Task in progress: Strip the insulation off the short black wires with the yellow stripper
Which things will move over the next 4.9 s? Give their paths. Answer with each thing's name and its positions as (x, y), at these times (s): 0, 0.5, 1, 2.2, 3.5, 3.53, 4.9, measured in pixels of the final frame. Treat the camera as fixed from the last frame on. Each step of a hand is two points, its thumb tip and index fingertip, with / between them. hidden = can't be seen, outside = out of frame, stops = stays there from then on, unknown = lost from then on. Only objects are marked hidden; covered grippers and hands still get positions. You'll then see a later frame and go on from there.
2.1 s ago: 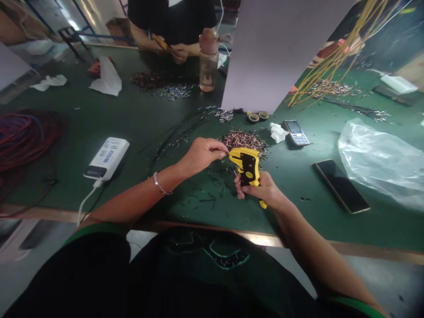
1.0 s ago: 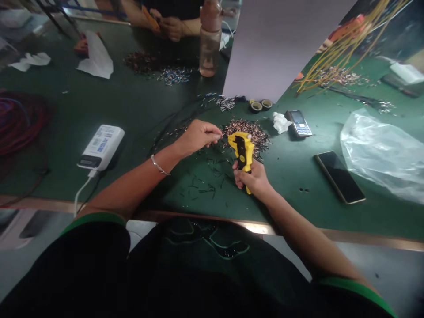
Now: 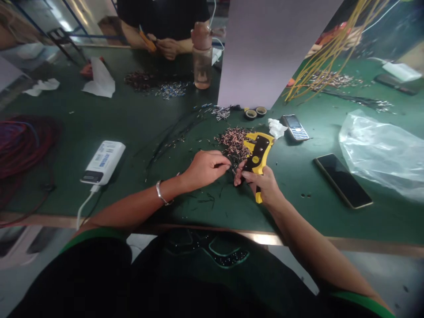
yellow wire stripper: (258, 154) (253, 157) (251, 159) (246, 158) (237, 164) (238, 165) (238, 158)
short black wire: (231, 166) (223, 154) (217, 150) (232, 166) (231, 167) (232, 168) (229, 159)
left hand: (226, 165)/(230, 169) (218, 156)/(222, 160) (212, 149)/(214, 154) (225, 166)/(231, 172) (228, 168)/(233, 170) (228, 168)/(233, 171) (225, 160)/(228, 164)
right hand: (241, 174)/(241, 167) (240, 179)/(239, 169) (242, 187)/(235, 170) (241, 189)/(234, 169) (235, 189)/(235, 182) (235, 188)/(235, 183) (231, 176)/(232, 173)

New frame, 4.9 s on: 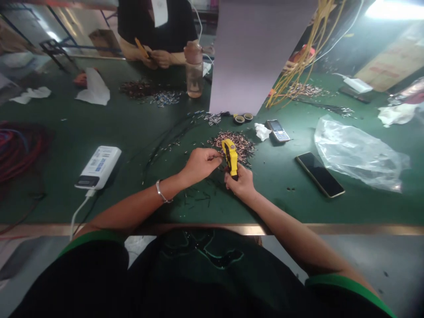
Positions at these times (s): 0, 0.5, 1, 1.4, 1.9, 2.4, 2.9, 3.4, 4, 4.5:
yellow wire stripper: (231, 158) (237, 154) (236, 160) (235, 161) (233, 161) (231, 161) (229, 160) (230, 156) (230, 154) (247, 149)
short black wire: (223, 158) (214, 149) (217, 150) (216, 150) (215, 150) (214, 149) (213, 146) (213, 143) (211, 145) (220, 155)
left hand: (220, 159)/(222, 163) (213, 151)/(215, 154) (213, 151)/(216, 154) (214, 153)/(217, 155) (213, 152)/(217, 153) (211, 153)/(217, 152) (210, 150)/(216, 150) (210, 146)/(215, 146) (212, 147)/(214, 149) (217, 155)/(221, 159)
right hand: (225, 174)/(226, 172) (232, 179)/(229, 170) (235, 186)/(226, 172) (235, 186)/(225, 173) (234, 186)/(225, 174) (232, 185)/(225, 174) (228, 182)/(224, 175) (226, 179)/(226, 172) (227, 176)/(229, 170) (235, 169)/(235, 160)

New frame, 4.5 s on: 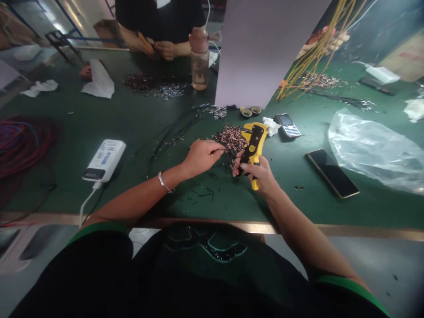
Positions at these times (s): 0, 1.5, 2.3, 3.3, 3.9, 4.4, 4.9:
yellow wire stripper: (254, 145) (246, 150) (246, 151) (245, 151) (242, 152) (239, 152) (236, 151)
short black wire: (225, 150) (223, 150) (218, 142) (231, 158) (232, 158) (230, 156) (228, 153)
left hand: (222, 150)/(226, 154) (220, 150)/(222, 157) (216, 145)/(219, 151) (226, 162)/(233, 169) (225, 162)/(234, 168) (222, 159)/(230, 165) (219, 157)/(228, 161)
right hand: (241, 166)/(241, 156) (237, 174)/(235, 161) (239, 177)/(232, 161) (238, 177)/(232, 161) (233, 176)/(232, 171) (229, 173)/(230, 167) (226, 170)/(229, 167)

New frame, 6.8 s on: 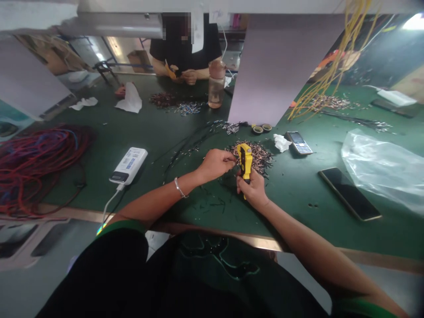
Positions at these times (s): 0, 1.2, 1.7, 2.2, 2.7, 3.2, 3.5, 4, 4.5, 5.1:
yellow wire stripper: (245, 163) (269, 168) (268, 167) (268, 167) (268, 170) (267, 172) (265, 174) (261, 174) (264, 172) (264, 173)
short black wire: (237, 162) (238, 157) (246, 153) (246, 153) (246, 154) (248, 158) (247, 159) (243, 157) (245, 157) (242, 159)
left hand: (234, 163)/(238, 165) (237, 158)/(237, 159) (242, 153)/(244, 155) (242, 153)/(244, 156) (243, 155)/(244, 158) (245, 158)/(245, 162) (244, 160)/(245, 163) (240, 158)/(242, 160) stops
right hand: (238, 178)/(241, 177) (263, 195)/(255, 180) (262, 193)/(253, 176) (268, 197)/(253, 179) (267, 200)/(252, 183) (261, 195)/(254, 187) (257, 194)/(255, 190) (256, 197)/(254, 189) (260, 198)/(256, 187) (265, 201)/(256, 186)

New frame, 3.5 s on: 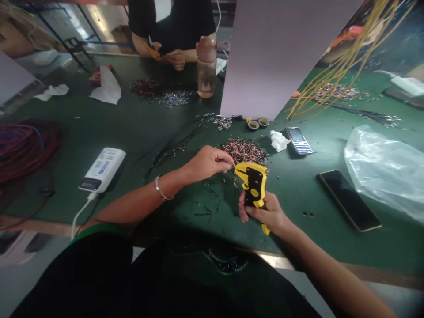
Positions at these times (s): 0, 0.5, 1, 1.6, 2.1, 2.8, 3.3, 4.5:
right hand: (244, 208)/(242, 202) (243, 209)/(241, 199) (248, 211)/(243, 198) (253, 214)/(244, 197) (256, 216)/(243, 198) (254, 216)/(243, 199) (258, 215)/(246, 196) (248, 214)/(244, 203)

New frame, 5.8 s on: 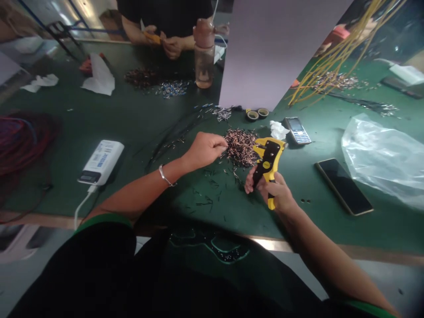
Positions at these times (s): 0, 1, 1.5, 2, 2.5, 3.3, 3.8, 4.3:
yellow wire stripper: (268, 160) (256, 160) (258, 161) (251, 165) (247, 170) (244, 170) (255, 162) (261, 158)
short black wire: (227, 146) (231, 152) (236, 163) (238, 169) (238, 171) (239, 171) (237, 161) (233, 161)
left hand: (221, 146)/(223, 151) (227, 156)/(232, 159) (227, 165)/(238, 162) (233, 172)/(242, 175) (233, 173)/(242, 174) (234, 173)/(242, 177) (229, 158)/(234, 161) (232, 160)/(229, 166)
right hand: (257, 189)/(251, 174) (251, 191)/(242, 172) (248, 191)/(242, 172) (244, 193)/(240, 179) (241, 188)/(242, 184) (241, 188)/(242, 182) (247, 183)/(248, 175) (254, 184)/(248, 170)

